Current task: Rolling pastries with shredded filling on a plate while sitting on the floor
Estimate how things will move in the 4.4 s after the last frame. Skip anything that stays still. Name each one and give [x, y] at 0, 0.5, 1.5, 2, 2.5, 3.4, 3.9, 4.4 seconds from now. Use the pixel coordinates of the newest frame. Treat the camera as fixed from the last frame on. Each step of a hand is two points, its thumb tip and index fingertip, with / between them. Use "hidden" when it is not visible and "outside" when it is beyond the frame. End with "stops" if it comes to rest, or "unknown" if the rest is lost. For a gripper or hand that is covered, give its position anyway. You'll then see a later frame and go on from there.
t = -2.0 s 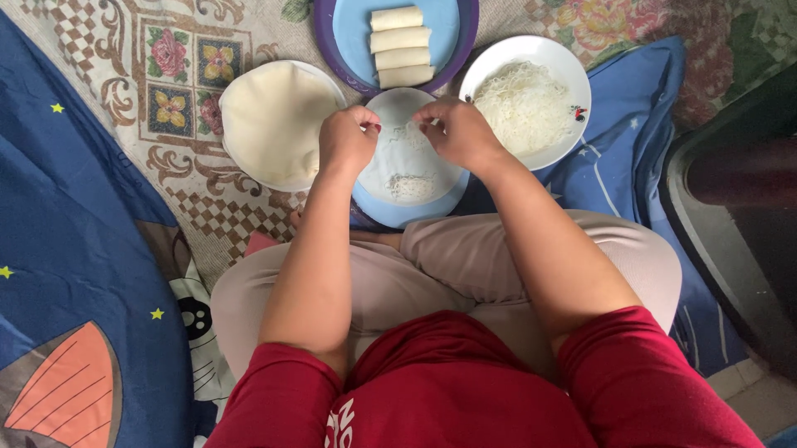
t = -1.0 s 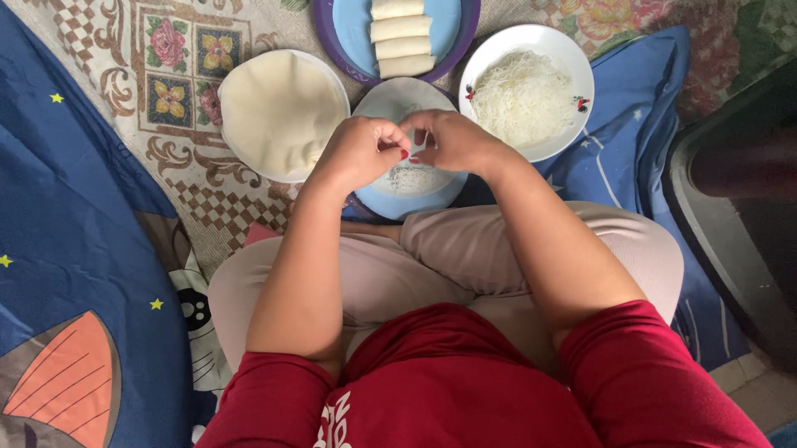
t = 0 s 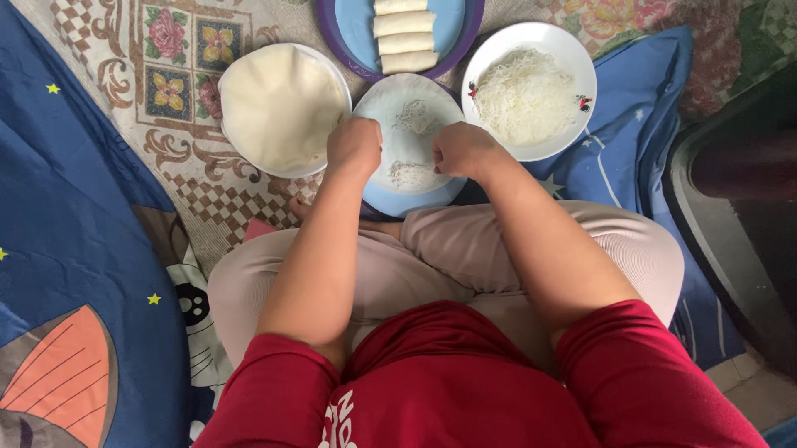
pinch of white shredded filling: [410, 172] [415, 118] [407, 106] [409, 95] [382, 62] [385, 62] [411, 96] [418, 137]
left hand: [375, 142]/[375, 146] [395, 126]/[398, 127] [396, 79]/[396, 78] [384, 67]/[386, 66] [360, 62]/[361, 58] [358, 66]/[364, 59] [401, 90]/[403, 90] [388, 135]/[396, 130]
right hand: [436, 170]/[440, 166] [437, 162]/[439, 149] [414, 115]/[414, 117] [429, 119]/[428, 120] [437, 123]/[435, 122] [429, 123]/[438, 128] [410, 138]/[403, 108] [436, 136]/[427, 132]

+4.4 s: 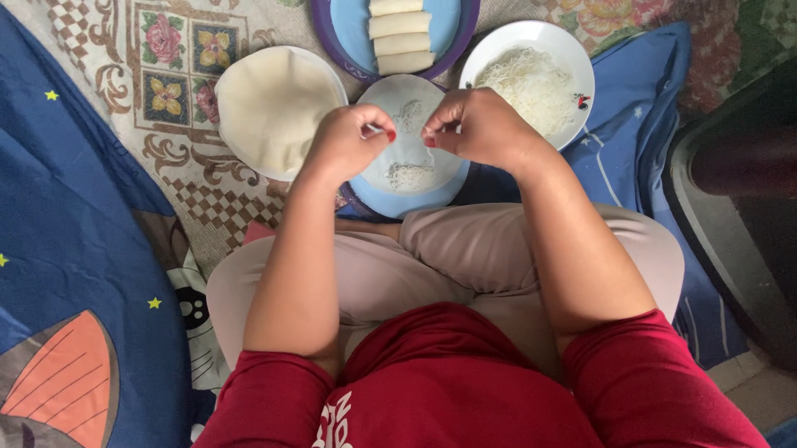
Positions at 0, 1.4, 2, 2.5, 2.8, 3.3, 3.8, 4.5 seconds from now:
pinch of white shredded filling: [416, 141] [404, 175] [408, 172] [418, 173] [410, 173] [414, 177] [414, 177] [414, 110]
left hand: [386, 140]/[394, 134] [380, 174]/[386, 177] [379, 182]/[380, 185] [406, 178]/[404, 179] [390, 166]/[396, 169] [387, 134]/[390, 133] [399, 118]/[403, 111] [410, 92]/[411, 86]
right hand: [434, 140]/[424, 136] [423, 173]/[424, 171] [425, 166]/[426, 158] [428, 162]/[426, 156] [424, 165]/[422, 160] [440, 133]/[436, 128] [439, 131]/[436, 124] [403, 118]/[405, 113]

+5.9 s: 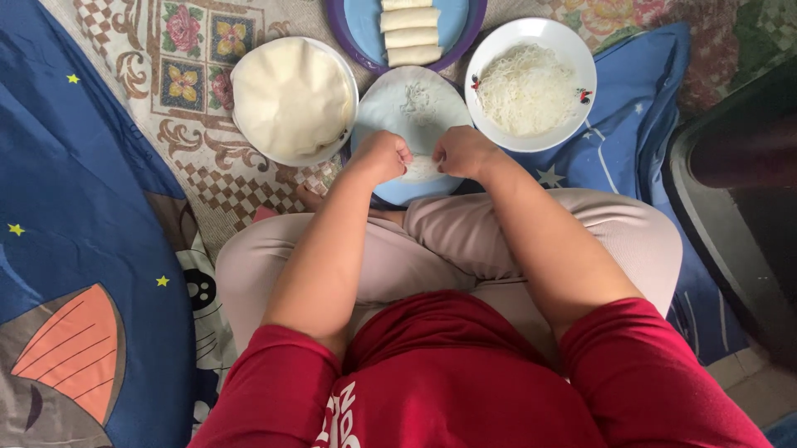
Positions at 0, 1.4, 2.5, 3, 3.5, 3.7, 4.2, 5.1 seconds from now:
pinch of white shredded filling: [422, 164] [411, 161] [415, 163] [415, 163] [415, 163] [415, 163] [416, 94] [416, 104]
left hand: [402, 169]/[407, 166] [390, 155]/[393, 156] [384, 130]/[389, 131] [394, 115]/[394, 105] [392, 111]/[389, 104] [392, 113]/[391, 113] [420, 117]/[421, 90] [400, 92]/[402, 83]
right hand: [438, 164]/[434, 159] [430, 153]/[416, 149] [447, 127]/[440, 121] [439, 130]/[430, 124] [437, 118]/[432, 106] [418, 129]/[412, 117] [426, 99]/[420, 90] [436, 109]/[432, 107]

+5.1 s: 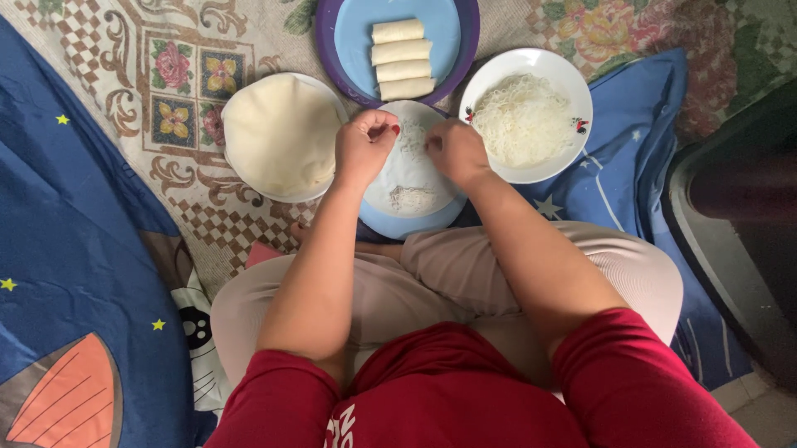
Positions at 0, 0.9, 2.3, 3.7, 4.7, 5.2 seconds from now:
pinch of white shredded filling: [411, 141] [403, 131] [410, 206] stops
left hand: [394, 131]/[396, 123] [400, 142]/[402, 133] [386, 233]/[396, 213] [396, 220]/[367, 165] [382, 212]/[383, 182] [376, 214]/[377, 179]
right hand: [431, 143]/[428, 141] [413, 128]/[414, 121] [426, 201]/[429, 199] [440, 187]/[417, 177] [437, 188]/[407, 180] [425, 188]/[403, 187]

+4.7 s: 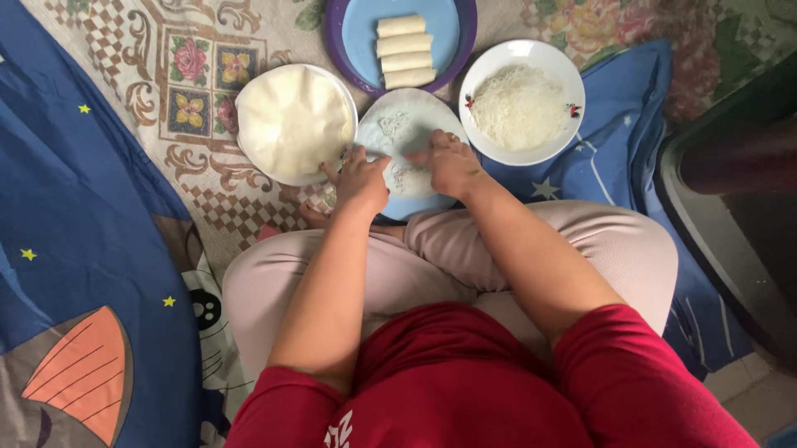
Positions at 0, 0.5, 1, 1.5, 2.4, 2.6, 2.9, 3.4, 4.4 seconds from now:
left hand: [386, 187]/[387, 159] [380, 189]/[381, 157] [386, 191]/[382, 159] [391, 194]/[394, 161] [386, 178]/[389, 177] [385, 171]/[385, 174] [388, 179]/[386, 176] [389, 174]/[389, 177] [403, 177]/[406, 176]
right hand: [438, 166]/[410, 160] [426, 166]/[405, 167] [440, 164]/[414, 155] [445, 173]/[416, 166] [450, 170]/[426, 169] [453, 164]/[422, 159] [457, 161]/[424, 155] [449, 159]/[420, 157] [428, 177]/[420, 172]

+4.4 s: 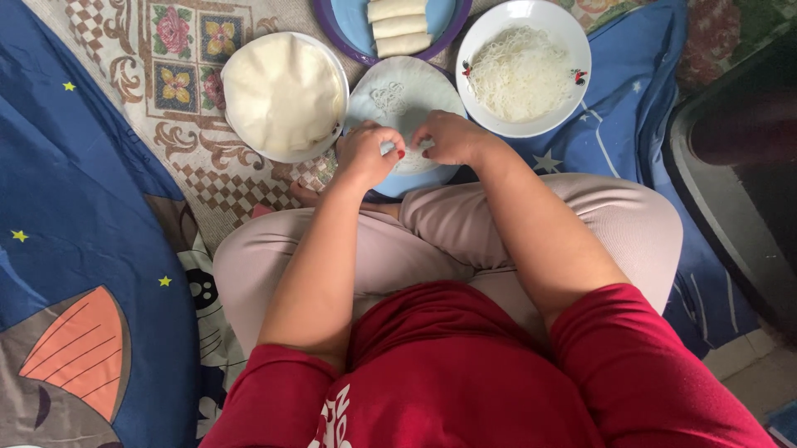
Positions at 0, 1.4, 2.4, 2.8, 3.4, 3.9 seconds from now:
left hand: [397, 151]/[400, 151] [374, 156]/[385, 155] [392, 151]/[397, 142] [384, 143]/[381, 135] [374, 116]/[370, 107] [378, 114]/[371, 96]
right hand: [424, 151]/[415, 147] [435, 144]/[412, 142] [419, 145]/[420, 144] [414, 132]/[399, 114] [418, 111]/[401, 96] [411, 100]/[393, 83]

